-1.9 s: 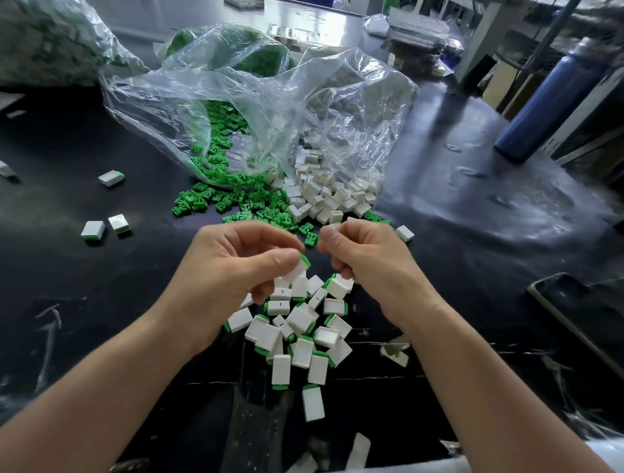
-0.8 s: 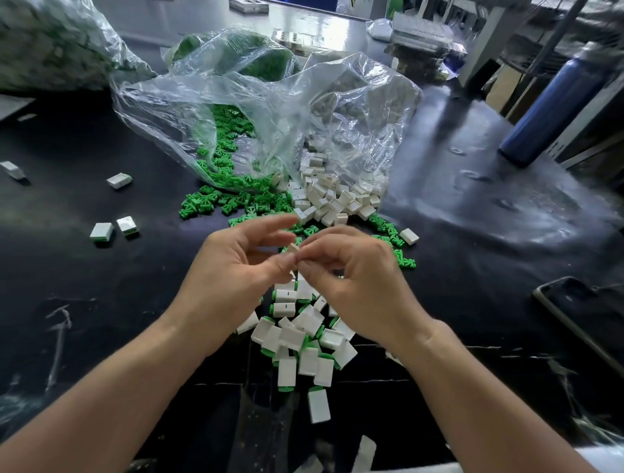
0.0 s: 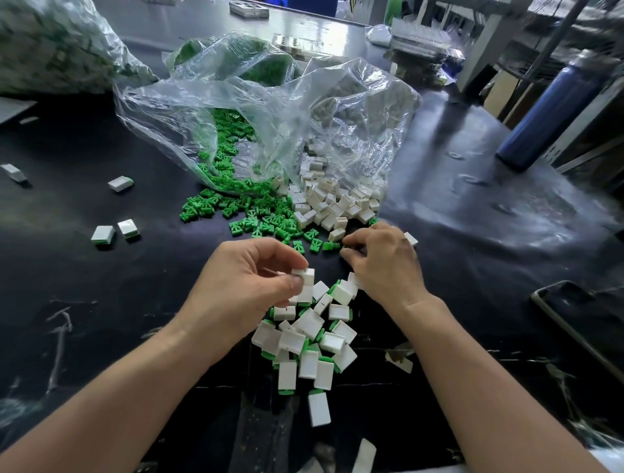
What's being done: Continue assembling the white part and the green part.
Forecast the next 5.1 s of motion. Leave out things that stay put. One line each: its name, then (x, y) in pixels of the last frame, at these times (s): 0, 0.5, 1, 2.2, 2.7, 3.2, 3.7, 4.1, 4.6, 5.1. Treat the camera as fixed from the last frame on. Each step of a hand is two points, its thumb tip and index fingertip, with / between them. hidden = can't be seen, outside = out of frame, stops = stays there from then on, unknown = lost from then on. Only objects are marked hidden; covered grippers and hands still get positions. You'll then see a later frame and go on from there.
white plastic housing: (302, 276) (302, 267) (300, 263) (299, 264) (297, 264) (300, 256) hidden hidden hidden hidden
green plastic insert: (345, 246) (337, 237) (317, 246) (307, 255) (303, 256) (301, 248) hidden hidden hidden hidden
left hand: (306, 283)/(312, 271) (306, 278)/(310, 268) (303, 273)/(306, 262) (317, 275)/(316, 264) (308, 273)/(308, 265) (311, 262)/(314, 251) (315, 270)/(323, 255) (317, 270)/(325, 253) (327, 276)/(323, 265) (332, 273)/(325, 266)
right hand: (341, 244)/(340, 234) (330, 243)/(328, 226) (314, 256)/(306, 228) (303, 253)/(304, 240) (299, 258)/(293, 244) (300, 249)/(291, 239) (310, 236)/(287, 297) (314, 238)/(304, 291) (300, 249)/(304, 284) (276, 252)/(310, 280)

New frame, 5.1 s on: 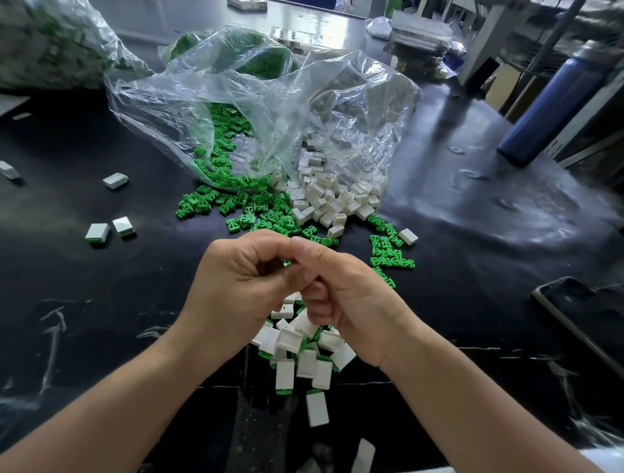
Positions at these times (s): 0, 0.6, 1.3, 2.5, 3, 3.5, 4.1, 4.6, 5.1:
white plastic housing: hidden hidden (303, 270) (295, 279) (297, 274) (304, 256) (319, 346) stops
green plastic insert: hidden (307, 250) (303, 258) hidden hidden (303, 241) (305, 292) (307, 339) (307, 339)
white plastic housing: (335, 231) (335, 231) (335, 231) (335, 231) (335, 231) (335, 231) (335, 231) (336, 229) (349, 238)
left hand: (330, 271)/(323, 265) (321, 265)/(327, 254) (299, 267)/(321, 257) (295, 272)/(317, 272) (299, 274)/(316, 268) (297, 260)/(319, 244) (245, 244)/(263, 240) (299, 246)/(298, 229) (280, 253)/(280, 247)
right hand: (273, 250)/(308, 278) (297, 230)/(294, 278) (301, 240)/(282, 285) (286, 253)/(263, 272) (291, 250)/(265, 275) (308, 232)/(287, 273) (283, 284)/(298, 305) (326, 225)/(327, 210) (348, 240)/(339, 229)

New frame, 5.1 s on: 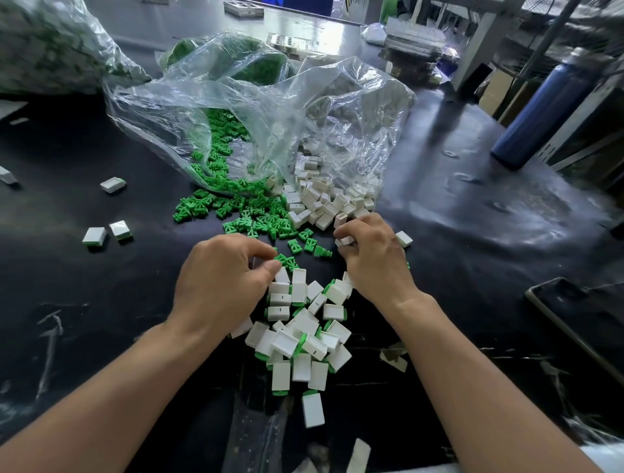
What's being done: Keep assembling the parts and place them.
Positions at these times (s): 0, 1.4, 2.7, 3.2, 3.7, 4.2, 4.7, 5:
white plastic housing: (344, 241) (290, 254) (295, 255) (301, 257) (297, 257) (301, 254) hidden hidden
green plastic insert: hidden (300, 243) (304, 244) (307, 248) (302, 247) (306, 248) (307, 252) (306, 254)
left hand: (277, 256)/(277, 250) (288, 255)/(296, 246) (297, 263)/(295, 250) (308, 262)/(311, 256) (305, 264)/(307, 256) (309, 258)/(316, 242) (312, 266)/(317, 245) (308, 267)/(316, 248)
right hand: (344, 243)/(335, 231) (295, 250)/(287, 226) (303, 238)/(305, 231) (303, 241)/(308, 236) (297, 247)/(302, 241) (315, 227)/(300, 242) (307, 233)/(288, 279) (310, 235)/(294, 281)

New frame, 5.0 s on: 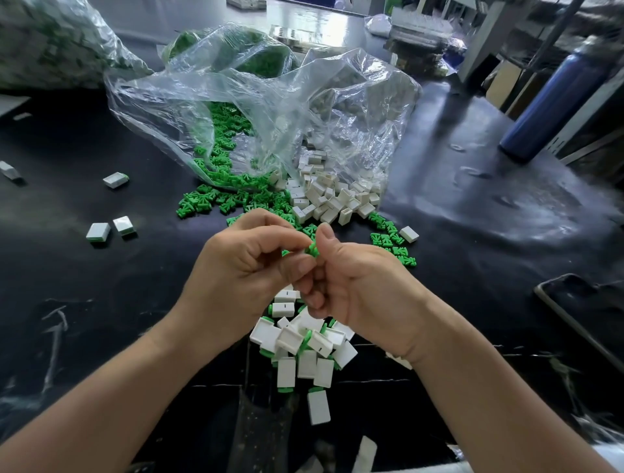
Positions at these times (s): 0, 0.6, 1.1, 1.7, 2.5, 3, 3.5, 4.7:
left hand: (314, 262)/(321, 243) (319, 266)/(321, 252) (326, 255)/(323, 241) (322, 256)/(320, 248) (326, 265)/(325, 247) (315, 279)/(321, 263) (337, 288)/(328, 263) (300, 274)/(325, 265)
right hand: (316, 230)/(300, 277) (311, 241)/(299, 282) (315, 235)/(302, 279) (301, 217)/(291, 272) (308, 220)/(271, 284) (286, 232)/(286, 275) (287, 231)/(292, 291) (296, 248)/(271, 274)

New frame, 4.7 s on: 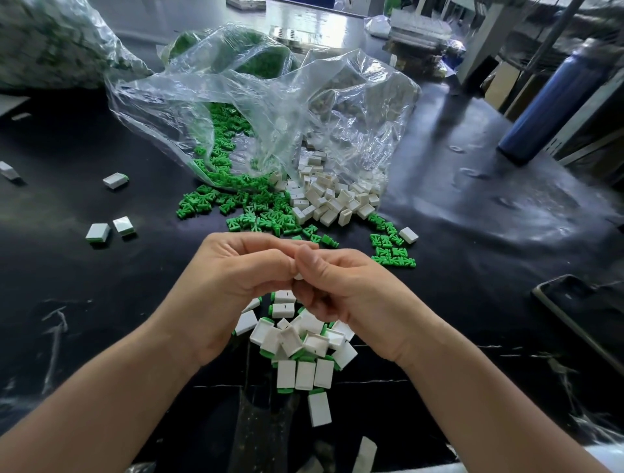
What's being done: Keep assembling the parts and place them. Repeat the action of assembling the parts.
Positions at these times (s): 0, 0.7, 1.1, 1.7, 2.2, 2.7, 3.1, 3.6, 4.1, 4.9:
white plastic housing: (298, 276) (299, 277) (308, 257) (304, 294) (306, 308) stops
green plastic insert: hidden hidden (304, 244) (298, 278) (294, 307) stops
white plastic housing: hidden hidden hidden hidden hidden (344, 219) (345, 229) (298, 245) (296, 258) (295, 254)
green plastic insert: hidden hidden hidden hidden hidden hidden (274, 248) (298, 259) (302, 249) (311, 240)
left hand: (300, 275)/(325, 266) (302, 271)/(324, 268) (312, 270)/(325, 245) (247, 234)/(260, 226) (233, 255)/(241, 241) (246, 250)/(246, 253) (271, 259)/(279, 247) (300, 274)/(311, 258) (295, 267)/(307, 258) (306, 275)/(311, 246)
right hand: (296, 250)/(270, 275) (289, 246)/(267, 283) (302, 238)/(290, 268) (302, 284)/(301, 292) (331, 238)/(330, 241) (356, 235)/(334, 196) (345, 224)/(339, 216) (297, 250)/(285, 236) (290, 256)/(274, 229) (310, 238)/(306, 226)

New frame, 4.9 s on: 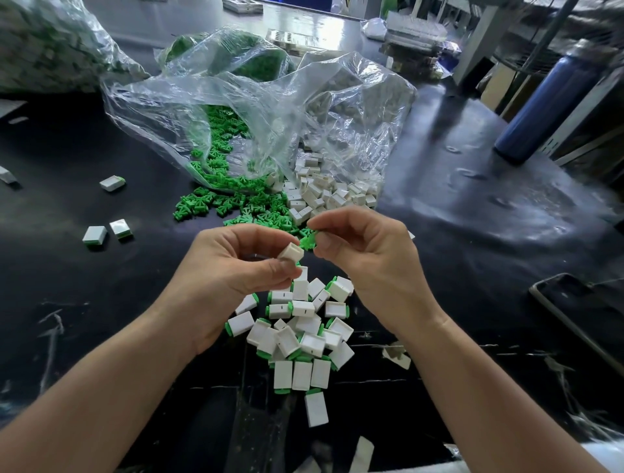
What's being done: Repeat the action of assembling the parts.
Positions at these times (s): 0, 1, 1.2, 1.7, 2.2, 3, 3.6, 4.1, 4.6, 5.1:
green plastic insert: (307, 241) (299, 259) (299, 255) (304, 252) (305, 257) (303, 263) (301, 261) (299, 267) (301, 270) (296, 270)
left hand: (302, 276)/(307, 247) (305, 275)/(304, 264) (304, 271)/(305, 261) (318, 270)/(313, 248) (310, 273)/(316, 254) (308, 284)/(313, 256) (313, 290)/(317, 245) (314, 283)/(317, 271) (307, 289)/(310, 262) (319, 295)/(317, 275)
right hand: (307, 239)/(302, 227) (296, 254)/(290, 247) (296, 254)/(288, 246) (304, 231)/(271, 278) (305, 238)/(288, 284) (305, 245)/(288, 289) (302, 241)/(285, 289) (300, 239)/(300, 303) (304, 247)/(303, 298) (274, 249)/(284, 289)

